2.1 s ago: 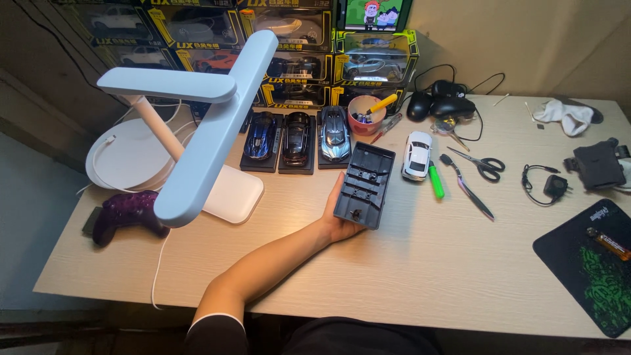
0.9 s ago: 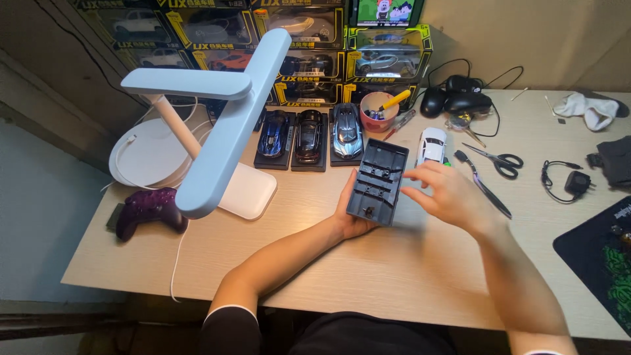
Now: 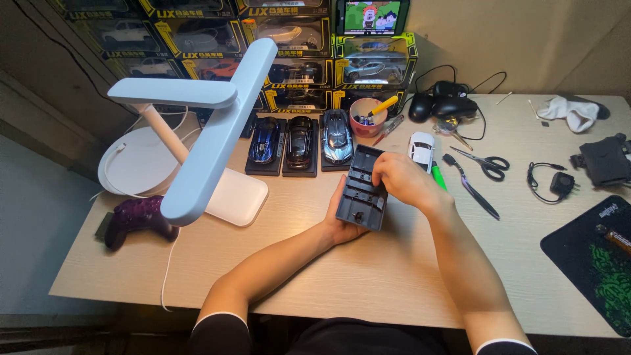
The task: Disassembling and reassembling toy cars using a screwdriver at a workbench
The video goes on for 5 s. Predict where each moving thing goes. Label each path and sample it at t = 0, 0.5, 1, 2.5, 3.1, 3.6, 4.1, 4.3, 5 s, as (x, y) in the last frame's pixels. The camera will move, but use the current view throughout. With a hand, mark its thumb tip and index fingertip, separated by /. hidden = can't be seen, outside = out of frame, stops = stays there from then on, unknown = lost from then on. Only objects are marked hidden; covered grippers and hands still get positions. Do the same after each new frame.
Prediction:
right hand: (382, 174)/(379, 184) (375, 179)/(373, 175) (372, 178)/(376, 177) (376, 172)/(374, 178) (370, 176)/(375, 171) (372, 179)/(378, 180) (358, 195)/(364, 197) (355, 204)/(356, 204) (345, 206)/(375, 152)

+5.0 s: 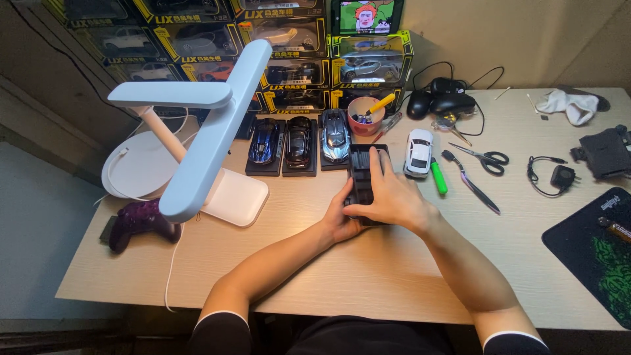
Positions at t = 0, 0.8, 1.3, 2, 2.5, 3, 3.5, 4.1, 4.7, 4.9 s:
black plastic display base: (371, 183) (415, 211) (443, 200) (451, 199) stops
black and purple toothbrush: (469, 182) (469, 182) (469, 182) (478, 181) (484, 185) (485, 175) (499, 175) stops
white toy car: (418, 153) (418, 153) (418, 142) stops
right hand: (343, 204)/(372, 150) (394, 229)/(414, 208) (418, 226)/(445, 206) (466, 169)/(475, 173) (467, 176)/(489, 189) (473, 169)/(486, 181) (494, 176)/(501, 174) (480, 166)/(482, 155) (484, 157)/(480, 156) (474, 166)/(483, 170)

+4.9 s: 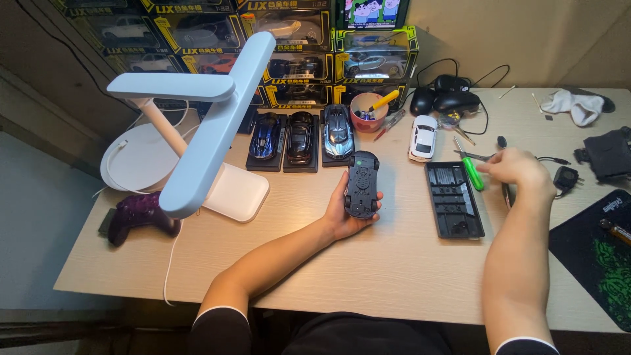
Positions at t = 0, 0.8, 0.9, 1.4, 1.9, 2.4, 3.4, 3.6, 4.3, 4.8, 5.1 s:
green-handled screwdriver: (470, 169) (494, 127) (460, 136) (373, 166) (374, 167) (375, 167) (379, 172) stops
right hand: (477, 166)/(486, 170) (522, 111)/(517, 115) (486, 124)/(481, 122) (379, 155)/(382, 156) (381, 156)/(383, 158) (379, 158)/(386, 163) (381, 161)/(382, 157) (381, 166)/(385, 161) (386, 161)/(390, 163) (387, 159)/(392, 158) (389, 159)/(393, 158)

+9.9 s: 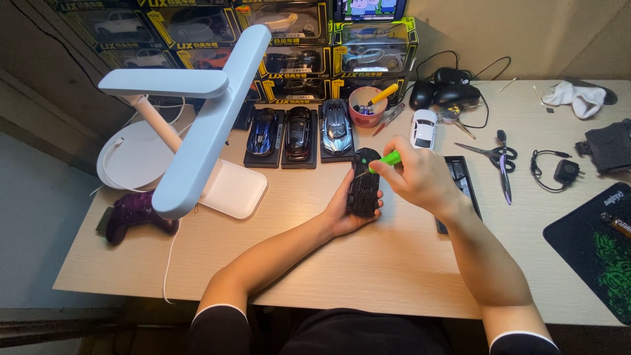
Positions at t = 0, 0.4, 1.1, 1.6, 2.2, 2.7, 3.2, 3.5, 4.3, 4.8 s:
green-handled screwdriver: (381, 163) (381, 164) (392, 159) (390, 161) (389, 162) (391, 159) stops
left hand: (354, 167)/(378, 186) (352, 167)/(376, 186) (339, 165)/(369, 180) stops
right hand: (381, 160)/(391, 151) (385, 155)/(393, 151) (395, 149)/(401, 149) (391, 150)/(400, 151) (391, 149)/(398, 152) (392, 147)/(401, 151) (395, 138)/(406, 152) (390, 140)/(422, 161) (404, 128)/(431, 161) (401, 130)/(429, 159)

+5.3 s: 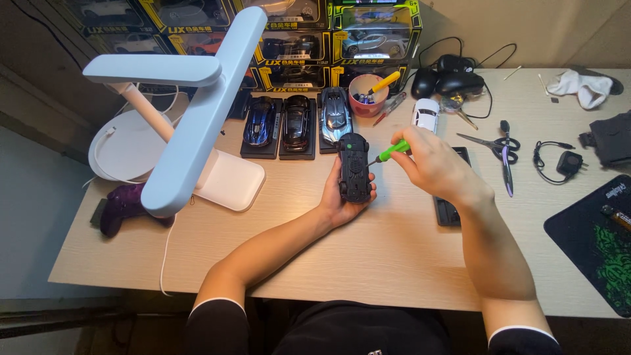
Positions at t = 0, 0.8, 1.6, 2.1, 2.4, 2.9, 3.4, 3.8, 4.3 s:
right hand: (394, 153)/(396, 145) (394, 146)/(401, 137) (395, 152)/(408, 139) (401, 148)/(406, 138) (400, 146)/(408, 137) (399, 141)/(409, 137) (403, 152)/(408, 141) (404, 152)/(413, 140) (398, 149)/(408, 137)

